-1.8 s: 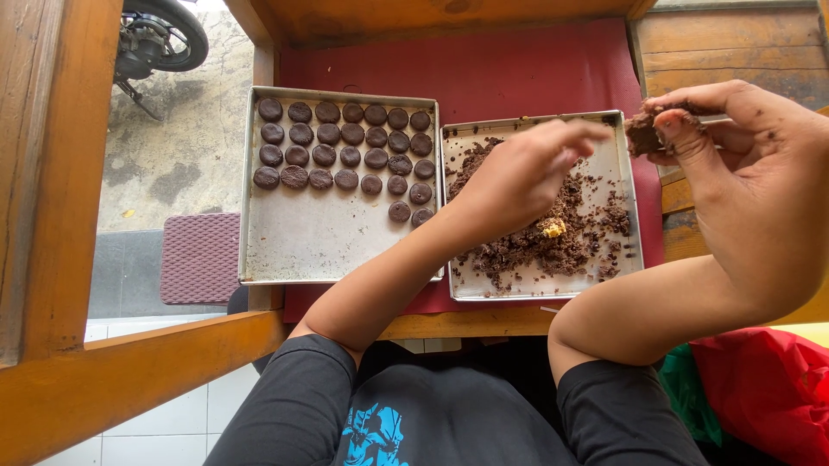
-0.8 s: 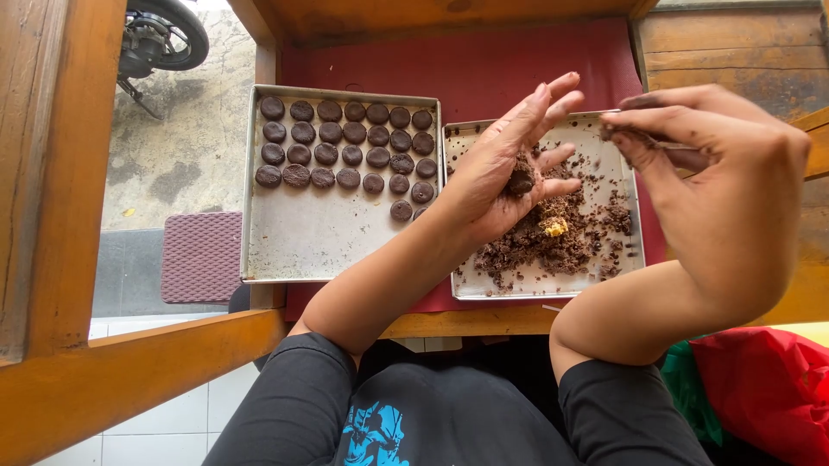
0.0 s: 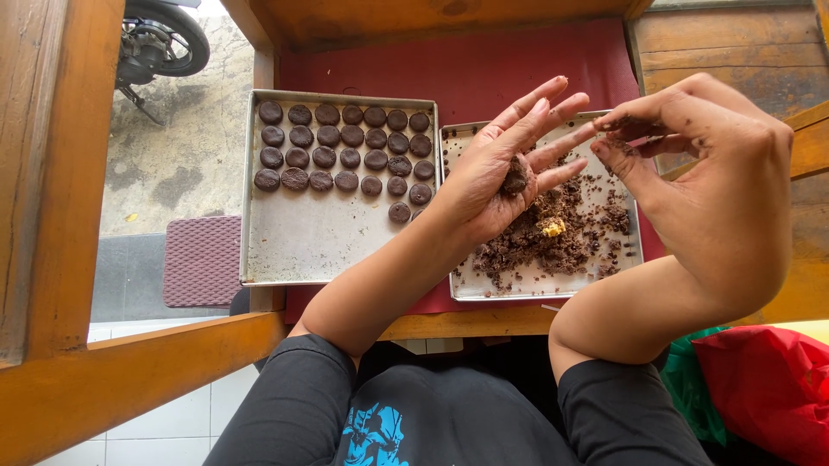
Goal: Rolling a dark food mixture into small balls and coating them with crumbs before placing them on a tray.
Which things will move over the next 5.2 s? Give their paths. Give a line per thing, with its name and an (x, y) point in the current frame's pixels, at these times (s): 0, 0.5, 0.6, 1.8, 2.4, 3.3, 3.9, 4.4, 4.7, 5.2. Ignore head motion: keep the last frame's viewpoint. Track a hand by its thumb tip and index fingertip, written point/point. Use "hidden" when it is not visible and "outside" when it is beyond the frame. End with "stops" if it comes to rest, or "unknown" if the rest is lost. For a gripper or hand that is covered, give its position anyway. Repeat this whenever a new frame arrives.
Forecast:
dark chocolate dough ball: (512, 177) (510, 177) (503, 174) (446, 171) (441, 178) (441, 176) (442, 177) (442, 176) (442, 176) (437, 150)
left hand: (544, 105)/(565, 83) (543, 106)/(562, 76) (535, 104)/(550, 69) (462, 119)/(480, 90) (452, 127)/(468, 97) (448, 126)/(465, 93) (446, 124)/(464, 91) (446, 126)/(463, 92) (447, 126)/(464, 92) (426, 73)/(460, 45)
right hand: (591, 133)/(604, 118) (589, 142)/(611, 135) (592, 140)/(611, 133) (538, 150)/(537, 134) (548, 139)/(530, 129) (546, 133)/(537, 128) (551, 140)/(528, 127) (543, 143)/(527, 133) (531, 149)/(538, 139) (563, 103)/(531, 93)

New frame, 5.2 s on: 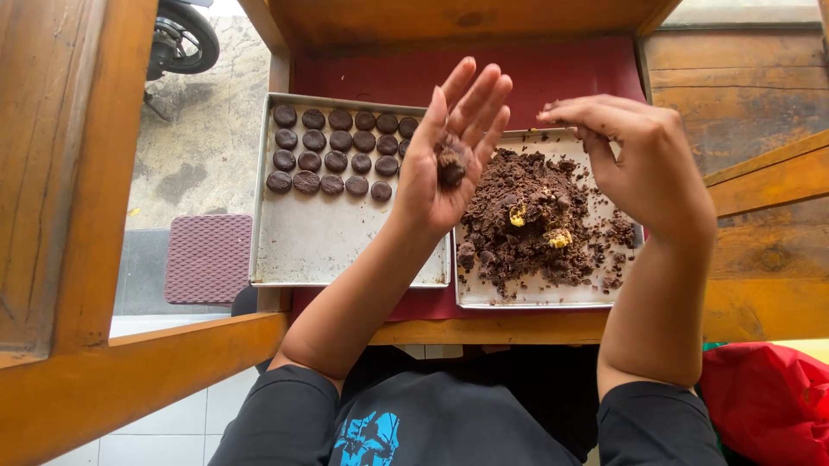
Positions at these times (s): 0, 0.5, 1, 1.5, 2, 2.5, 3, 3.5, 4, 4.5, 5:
dark chocolate dough ball: (449, 166) (474, 156) (483, 154) (493, 152) (493, 151) (494, 150) (495, 149) (496, 149) (497, 148) hidden hidden
left hand: (442, 92)/(476, 66) (473, 68)/(527, 35) (463, 64)/(542, 34) (464, 74)/(537, 45) (467, 75)/(544, 52) (480, 86)/(557, 63) (462, 78)/(540, 49) (484, 88)/(565, 67) (468, 83)/(547, 57) (480, 85)/(558, 62) (472, 85)/(553, 61)
right hand: (574, 126)/(544, 116) (488, 147)/(471, 151) (539, 197)/(457, 149) (515, 189)/(496, 116) (533, 225)/(463, 176) (519, 222)/(457, 164) (531, 199)/(507, 130) (488, 247)/(437, 192) (527, 200)/(509, 127) (478, 257)/(450, 180) (486, 178)/(472, 177)

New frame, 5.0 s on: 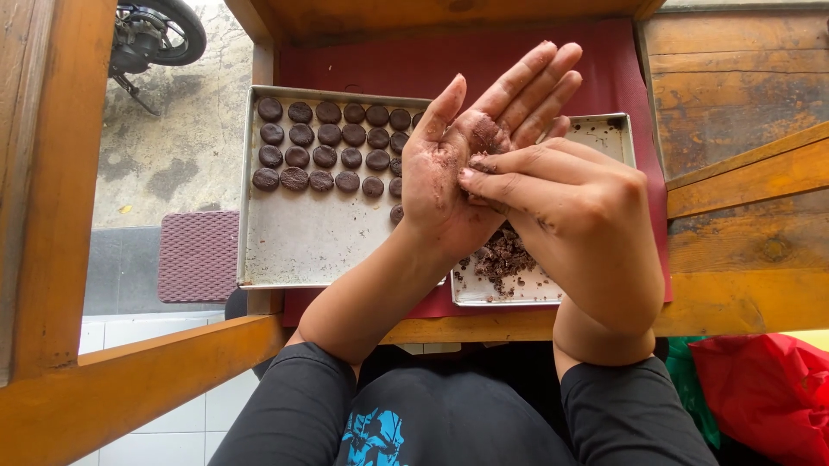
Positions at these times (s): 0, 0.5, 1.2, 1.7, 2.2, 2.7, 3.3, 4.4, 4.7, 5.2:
dark chocolate dough ball: hidden hidden (518, 169) (508, 178) (505, 172) (508, 157) (514, 160) (532, 161) (528, 159) (522, 144)
left hand: (462, 76)/(550, 48) (468, 81)/(555, 60) (408, 72)/(488, 2) (360, 71)/outside (366, 71)/outside (375, 70)/outside (403, 64)/outside (372, 53)/outside (374, 54)/outside (390, 62)/(456, 0)
right hand: (479, 178)/(464, 178) (490, 156)/(481, 145) (538, 200)/(464, 167) (538, 205)/(450, 177) (535, 202)/(442, 167) (524, 182)/(437, 143) (528, 190)/(442, 149) (555, 183)/(455, 147) (543, 186)/(453, 145) (533, 169)/(455, 107)

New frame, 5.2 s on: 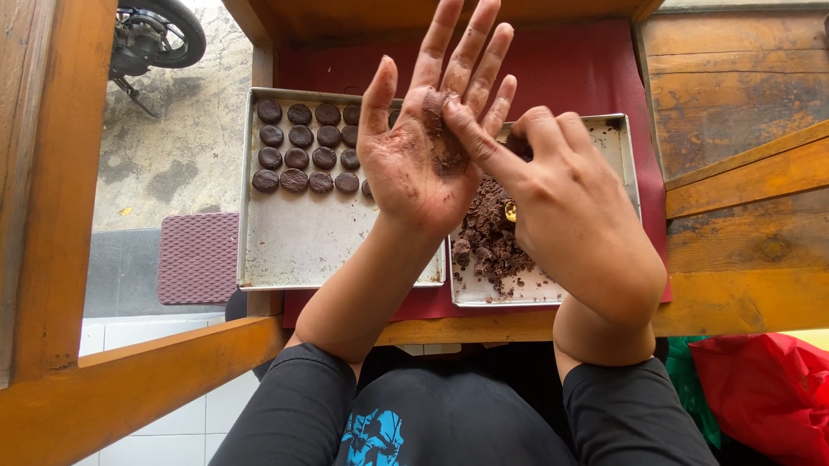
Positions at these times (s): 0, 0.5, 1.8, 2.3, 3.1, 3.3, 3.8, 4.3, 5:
dark chocolate dough ball: (519, 144) (514, 146) (490, 139) (435, 173) (455, 159) (461, 155) hidden hidden hidden
left hand: (387, 63)/(453, 1) (378, 59)/outside (425, 67)/(500, 6) (402, 50)/outside (444, 72)/(539, 44) (412, 63)/(506, 23) (427, 66)/(523, 32) (434, 69)/(534, 40) (457, 83)/(552, 51)
right hand: (531, 169)/(452, 107) (539, 173)/(444, 116) (479, 130)/(483, 125) (504, 239)/(430, 198) (446, 243)/(414, 170) (490, 206)/(464, 126) (471, 273)/(410, 222) (493, 197)/(453, 127) (470, 235)/(415, 174)

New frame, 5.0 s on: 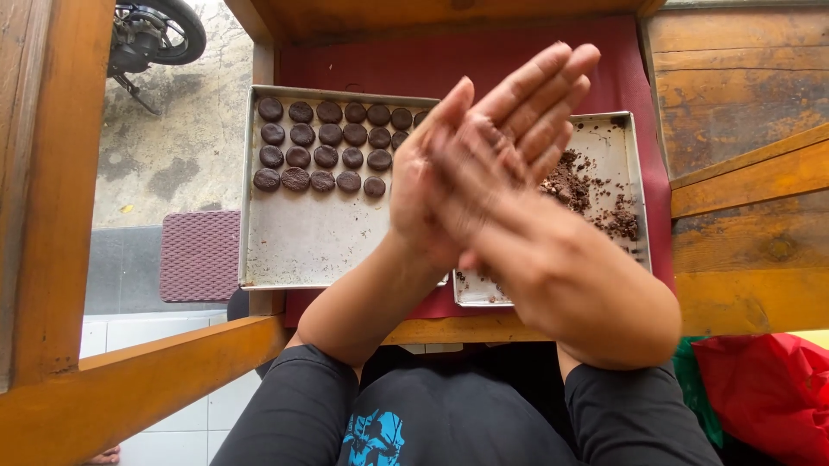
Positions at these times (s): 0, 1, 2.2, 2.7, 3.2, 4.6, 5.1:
left hand: (464, 84)/(560, 51) (462, 76)/(556, 46) (461, 77)/(563, 55) (432, 66)/(525, 31) (457, 78)/(544, 48) (414, 65)/(516, 22) (449, 74)/(553, 50)
right hand: (476, 239)/(420, 178) (465, 262)/(428, 185) (457, 253)/(426, 174) (505, 227)/(476, 143) (474, 262)/(431, 184) (492, 227)/(467, 144) (455, 294)/(415, 223)

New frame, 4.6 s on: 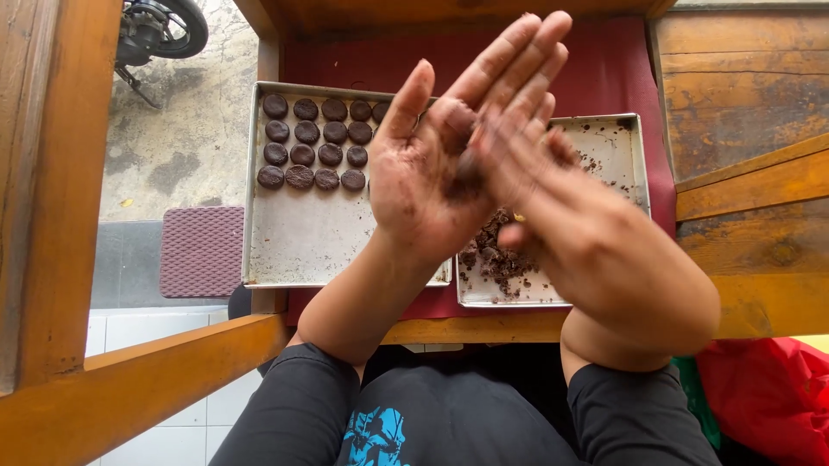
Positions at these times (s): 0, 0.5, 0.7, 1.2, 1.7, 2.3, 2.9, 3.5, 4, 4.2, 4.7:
dark chocolate dough ball: (471, 162) (484, 158) (490, 157) (454, 212) (478, 150) (486, 143) (463, 167) (470, 170) (476, 172) hidden hidden
left hand: (426, 65)/(529, 23) (462, 75)/(567, 51) (441, 70)/(550, 35) (465, 74)/(574, 51) (438, 64)/(547, 32) (450, 69)/(561, 45) (454, 70)/(565, 48) (465, 76)/(576, 55) (466, 79)/(577, 58) (434, 65)/(540, 33) (459, 73)/(568, 49)
right hand: (501, 231)/(479, 147) (463, 297)/(424, 226) (516, 214)/(506, 126) (468, 339)/(416, 261) (503, 234)/(488, 140) (515, 232)/(485, 154) (509, 266)/(459, 195) (481, 277)/(436, 208) (487, 236)/(483, 136) (486, 282)/(442, 207) (492, 224)/(477, 140)

